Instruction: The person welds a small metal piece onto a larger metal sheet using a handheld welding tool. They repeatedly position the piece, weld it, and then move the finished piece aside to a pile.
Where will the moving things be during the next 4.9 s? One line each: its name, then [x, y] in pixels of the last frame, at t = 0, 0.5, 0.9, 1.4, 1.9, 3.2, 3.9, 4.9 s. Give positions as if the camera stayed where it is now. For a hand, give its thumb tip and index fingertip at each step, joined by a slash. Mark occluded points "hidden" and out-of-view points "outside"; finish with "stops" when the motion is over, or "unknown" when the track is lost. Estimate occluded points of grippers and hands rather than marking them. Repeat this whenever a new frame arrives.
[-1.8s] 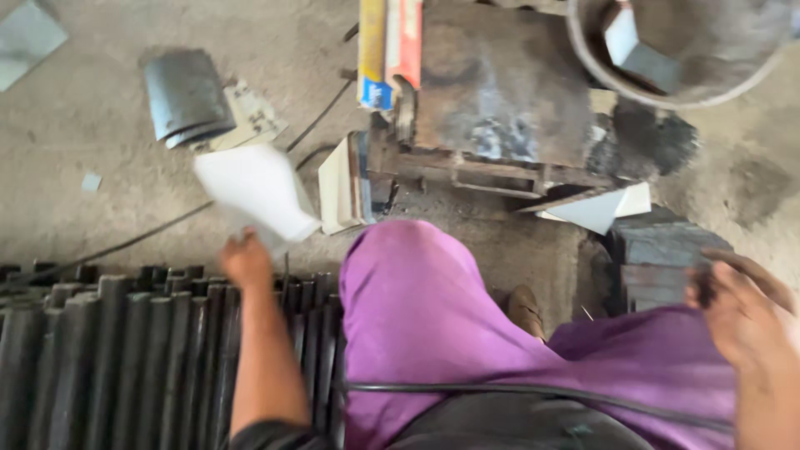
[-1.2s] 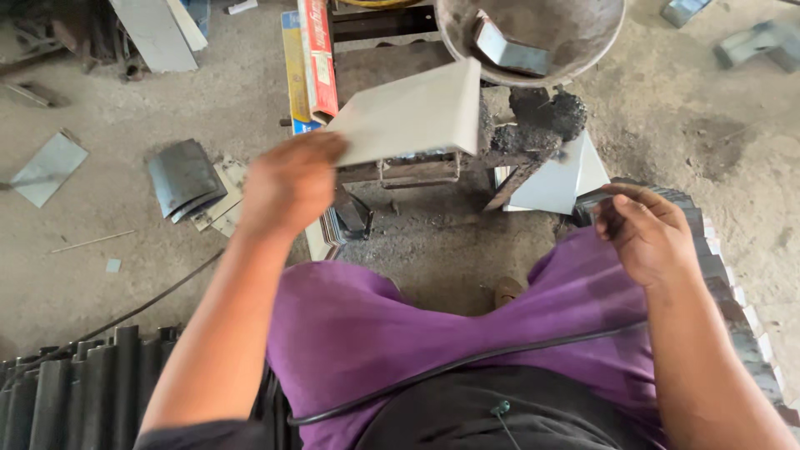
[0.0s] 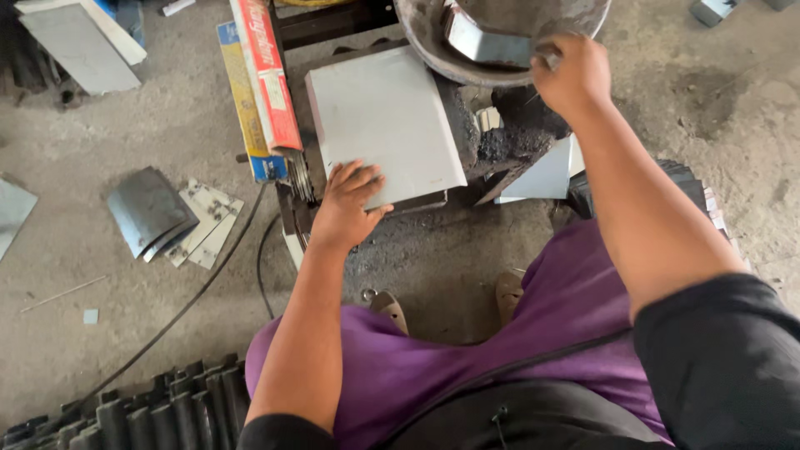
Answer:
bent steel strip: [488, 44] [480, 46] [484, 40] [480, 195] [444, 194] [394, 194] [397, 194] [402, 189]
left hand: [390, 208]/[382, 179] [386, 203]/[377, 184] [375, 194]/[367, 175] [457, 238]/[456, 207] [432, 237]/[427, 234] [397, 219]/[393, 211] stops
right hand: [537, 62]/[540, 45] [508, 70]/[512, 41] [508, 69]/[523, 37] [519, 185]/[545, 168] [532, 210]/[540, 136] [649, 270]/[632, 273] outside/[769, 102] [518, 177]/[488, 173]

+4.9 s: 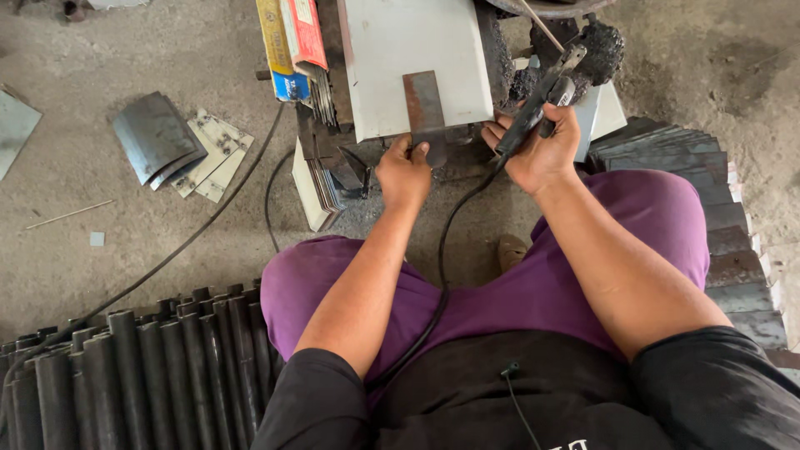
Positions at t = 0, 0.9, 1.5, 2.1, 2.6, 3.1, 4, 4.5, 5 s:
welding electrode holder: [540, 103] [603, 85] [550, 106] [545, 110] [547, 109] [547, 110] [557, 108] [554, 108] [545, 108]
left hand: [423, 144]/[418, 138] [419, 143]/[411, 137] [398, 148]/[394, 148] [368, 139]/[366, 133] [368, 139]/[366, 136] [368, 143]/[365, 140] [430, 161]/[400, 141] [426, 149]/[411, 134] [426, 145]/[405, 131]
right hand: [548, 106]/[515, 102] [588, 88]/[591, 83] [543, 116]/[532, 114] [549, 115]/[525, 108] [554, 110]/[527, 106] [553, 111]/[527, 108] [562, 106]/[543, 102] [555, 108]/[533, 106] [548, 109]/[526, 105]

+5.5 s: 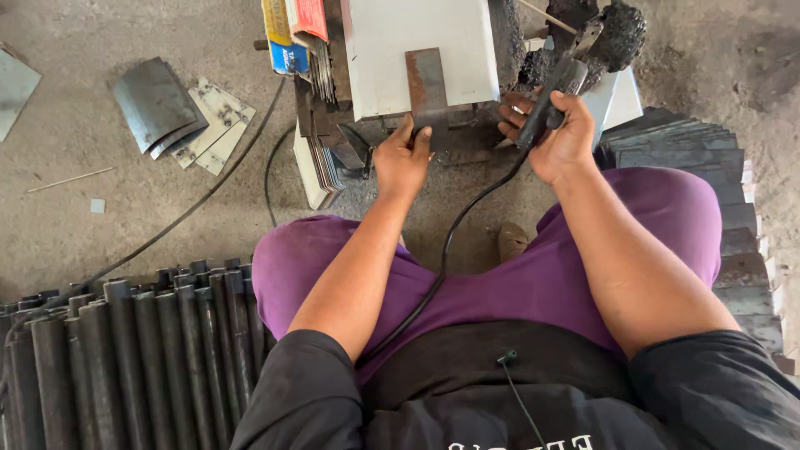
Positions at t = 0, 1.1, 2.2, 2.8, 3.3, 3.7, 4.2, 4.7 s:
welding electrode holder: [556, 91] [549, 86] [554, 81] [500, 122] [499, 125] [546, 94] stops
right hand: [557, 95]/[536, 93] [560, 82]/[532, 87] [530, 92]/[540, 84] [485, 162]/[524, 93] [486, 165]/[515, 101] [503, 138]/[557, 81] [500, 136]/[537, 90] [503, 137]/[540, 85]

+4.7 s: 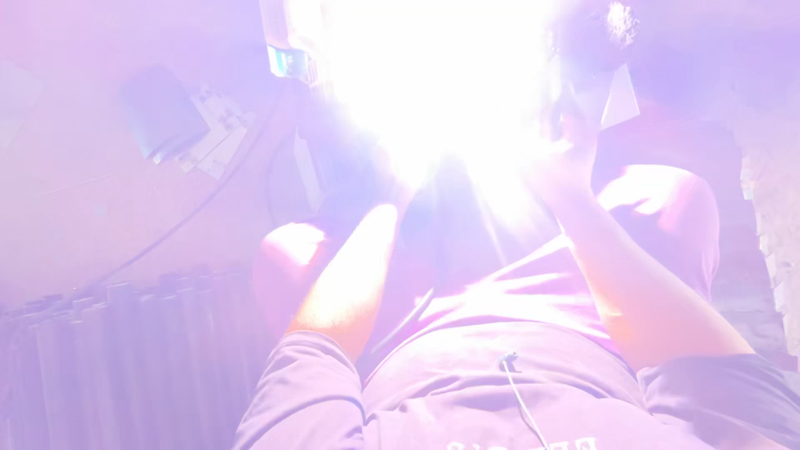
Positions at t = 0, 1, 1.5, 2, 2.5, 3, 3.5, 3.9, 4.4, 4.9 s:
welding electrode holder: [542, 92] [542, 89] [542, 85] [549, 82] [548, 83] [542, 83] [561, 79] [584, 75] [404, 191] [394, 179]
left hand: [424, 129]/[408, 116] [425, 124]/[412, 111] [426, 125]/[414, 115] [426, 125]/[409, 110] [425, 126]/[414, 111] [426, 124]/[412, 111] [423, 121]/[408, 106] [426, 125]/[413, 111] [431, 148]/[415, 158] [438, 148]/[419, 167]
right hand: [502, 136]/[539, 84] [503, 132]/[529, 93] [504, 130]/[529, 92] [514, 125]/[536, 78] [512, 125]/[531, 86] [506, 129]/[528, 83] [517, 106]/[550, 75] [564, 99]/[604, 39] [438, 225]/[427, 192] [420, 216]/[408, 183]

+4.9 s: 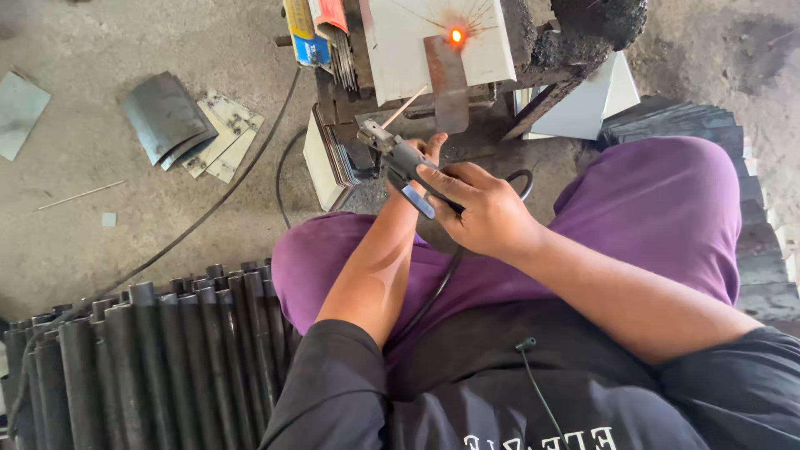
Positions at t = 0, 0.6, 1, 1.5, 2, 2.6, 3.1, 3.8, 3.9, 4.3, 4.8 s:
welding electrode holder: [408, 165] [400, 159] [404, 154] [408, 153] [406, 149] [415, 135] [409, 133] [409, 129] [410, 129] [419, 121] [546, 81]
left hand: [445, 140]/[425, 159] [445, 138]/[428, 162] [447, 138]/[427, 152] [452, 143]/[428, 138] [451, 143]/[428, 133] [445, 146]/[423, 130] [449, 157]/[432, 132] [457, 180]/[449, 144] [456, 181]/[449, 145] [448, 181]/[445, 142] [432, 173]/[421, 128]
right hand: [434, 202]/[422, 168] [427, 196]/[416, 165] [434, 191]/[423, 158] [430, 191]/[417, 159] [430, 189]/[422, 155] [439, 178]/[429, 142] [438, 185]/[429, 163] [434, 174]/[427, 137] [438, 176]/[426, 140] [462, 152]/[461, 122] [522, 128]/[560, 68]

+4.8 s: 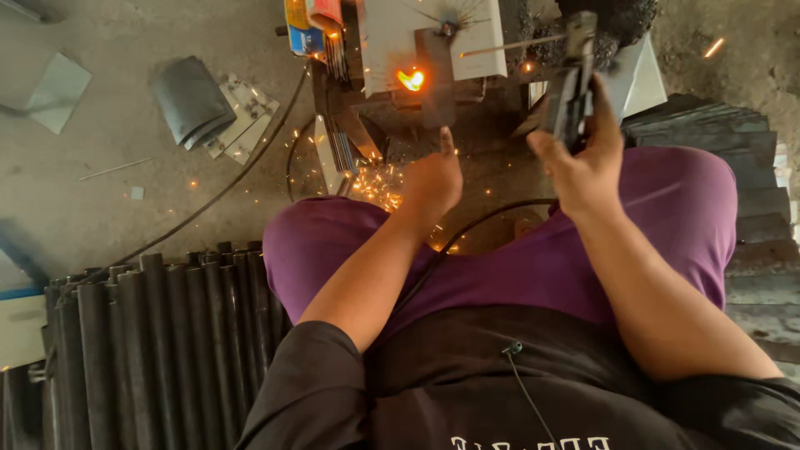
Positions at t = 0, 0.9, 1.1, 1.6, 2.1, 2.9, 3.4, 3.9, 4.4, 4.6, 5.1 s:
welding electrode holder: [571, 82] [526, 103] [521, 102] [528, 107] [519, 107] [514, 111] [513, 110] [539, 91] [524, 86] stops
left hand: [448, 171]/[438, 125] [450, 182]/[422, 128] [451, 180]/[424, 126] [450, 183]/[423, 129] [453, 226]/[438, 216] [467, 220]/[436, 212] [473, 236]/[439, 224] [463, 221]/[440, 199] [466, 239]/[443, 215] [464, 236]/[442, 221] [469, 234]/[447, 217]
right hand: [542, 132]/[588, 69] [499, 149]/[531, 96] [496, 149]/[515, 117] [501, 150]/[534, 94] [492, 154]/[529, 93] [486, 160]/[534, 92] [488, 157]/[528, 95] [497, 136]/[545, 81] [491, 132]/[547, 73] [493, 132]/[543, 71] [492, 135]/[539, 75]

